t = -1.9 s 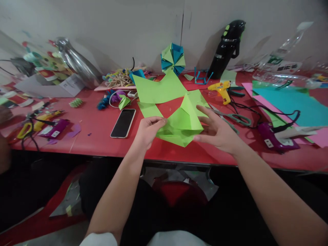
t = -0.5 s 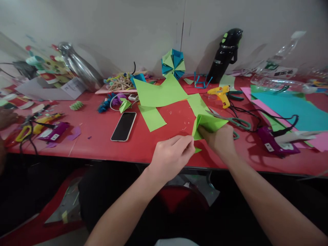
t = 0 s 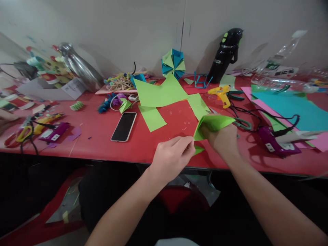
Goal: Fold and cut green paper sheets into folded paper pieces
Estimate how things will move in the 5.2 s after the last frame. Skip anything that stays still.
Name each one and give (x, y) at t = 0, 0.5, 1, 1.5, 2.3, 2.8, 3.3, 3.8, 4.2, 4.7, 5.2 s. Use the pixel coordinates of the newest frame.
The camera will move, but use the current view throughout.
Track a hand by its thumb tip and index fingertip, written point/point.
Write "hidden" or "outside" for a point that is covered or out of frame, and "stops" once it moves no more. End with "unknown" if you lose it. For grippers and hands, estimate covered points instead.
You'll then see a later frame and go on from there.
folded green origami paper: (209, 126) (213, 127) (180, 120) (191, 125) (188, 123) (190, 122) (190, 121) (191, 123) (193, 127) (196, 127) (197, 128)
left hand: (189, 143)/(193, 146) (188, 141)/(193, 143) (168, 124)/(169, 125) (177, 129)/(176, 130) (174, 126)/(173, 127) (175, 126)/(174, 126) (175, 126)/(174, 127) (177, 127)/(176, 128) (178, 129)/(178, 130) (182, 131)/(181, 132) (182, 132)/(181, 128)
right hand: (202, 124)/(202, 121) (207, 124)/(207, 117) (200, 134)/(202, 111) (202, 124)/(203, 116) (209, 119)/(207, 117) (213, 115)/(209, 119) (211, 116)/(208, 118) (206, 126)/(208, 107) (199, 131)/(207, 102) (201, 120)/(207, 111) (201, 121)/(209, 113)

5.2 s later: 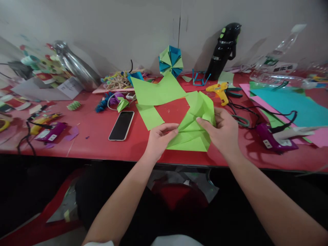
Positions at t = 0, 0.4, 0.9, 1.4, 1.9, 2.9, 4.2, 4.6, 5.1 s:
left hand: (180, 130)/(178, 126) (179, 132)/(178, 129) (179, 136)/(180, 129) (183, 136)/(181, 131) (185, 134)/(181, 131) (185, 135)/(184, 132) (182, 135)/(182, 131) (181, 133)/(181, 130) (180, 132)/(179, 128)
right hand: (198, 119)/(206, 110) (197, 120)/(205, 111) (197, 120)/(204, 110) (197, 121)/(205, 110) (197, 121)/(207, 109) (199, 119)/(209, 108) (199, 119)/(207, 109) (189, 129)/(191, 121) (199, 118)/(205, 114)

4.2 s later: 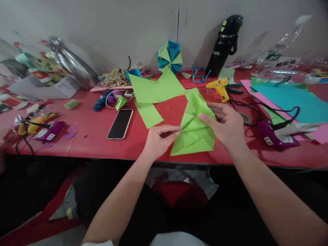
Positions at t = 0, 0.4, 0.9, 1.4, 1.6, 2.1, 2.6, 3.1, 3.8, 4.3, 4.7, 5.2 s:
folded green origami paper: (196, 126) (193, 122) (190, 122) (190, 121) (191, 119) (195, 119) (196, 119) (198, 118) (191, 122) (187, 121) (184, 124) (184, 125)
left hand: (181, 133)/(182, 129) (180, 131)/(180, 127) (179, 130)/(178, 125) (177, 129)/(176, 125) (178, 130)/(179, 126) (182, 131)/(182, 128) (182, 132)/(183, 129) (183, 134)/(180, 126) (183, 130)/(179, 138) (177, 129)/(174, 136) stops
right hand: (199, 117)/(207, 106) (188, 127)/(190, 119) (199, 116)/(205, 111) (195, 120)/(199, 112) (188, 128)/(189, 119) (187, 128)/(188, 121) (185, 130)/(189, 122) (186, 129)/(191, 121) (191, 124)/(196, 115) (200, 119)/(207, 109) (199, 123)/(201, 112) (201, 129)/(202, 117)

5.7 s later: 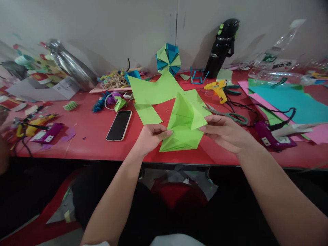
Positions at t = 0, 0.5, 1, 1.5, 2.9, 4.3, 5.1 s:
folded green origami paper: (183, 124) (184, 124) (184, 125) (183, 126) (188, 126) (196, 140) (189, 128)
left hand: (174, 132)/(170, 136) (173, 133)/(168, 137) (173, 131)/(168, 136) (174, 133)/(171, 136) (171, 130)/(171, 134) (170, 134)/(173, 139) (192, 148)/(198, 144)
right hand: (201, 129)/(204, 120) (201, 130)/(204, 124) (204, 125)/(207, 122) (193, 133)/(192, 114) (207, 119)/(201, 108) (193, 140)/(190, 127) (198, 130)/(207, 138)

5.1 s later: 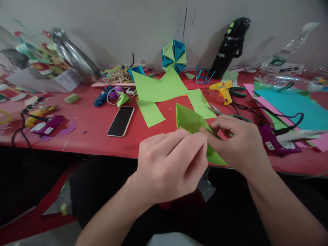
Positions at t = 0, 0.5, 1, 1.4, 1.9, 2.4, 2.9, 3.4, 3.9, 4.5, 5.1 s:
folded green origami paper: (196, 127) (192, 125) (175, 121) (177, 132) (180, 121) (181, 121) (179, 118) (181, 120) (170, 119) (177, 134) (183, 130)
left hand: (199, 148)/(205, 144) (198, 133)/(202, 140) (168, 114)/(165, 122) (173, 120)/(172, 122) (169, 117)/(170, 116) (169, 116)/(169, 117) (167, 115)/(167, 114) (169, 115)/(169, 116) (159, 112)/(159, 115) (170, 121)/(169, 122) (181, 127)/(176, 131)
right hand: (203, 130)/(212, 138) (198, 129)/(198, 134) (183, 164)/(175, 132) (188, 147)/(181, 130) (194, 128)/(192, 130) (197, 126)/(197, 132) (195, 127)/(202, 137) (191, 128)/(192, 128) (188, 138)/(189, 119) (189, 142)/(176, 140) (189, 135)/(189, 140)

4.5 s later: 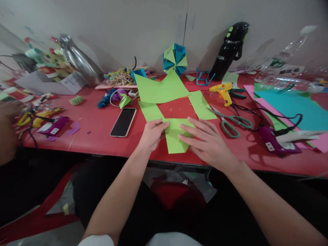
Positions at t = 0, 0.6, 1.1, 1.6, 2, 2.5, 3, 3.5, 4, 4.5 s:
folded green origami paper: (177, 134) (183, 130) (185, 131) (187, 131) (187, 131) (187, 134) (188, 135) (189, 133) (189, 133) (188, 129)
left hand: (171, 122)/(169, 123) (181, 127)/(176, 131) (184, 127)/(178, 137) unknown
right hand: (189, 142)/(177, 140) (189, 135)/(190, 140) (187, 136)/(190, 138) (187, 135)/(192, 138) (187, 134)/(192, 138) (189, 133)/(195, 138) (188, 134)/(193, 137) (188, 134)/(193, 137) (189, 133)/(193, 136) (185, 141)/(180, 134)

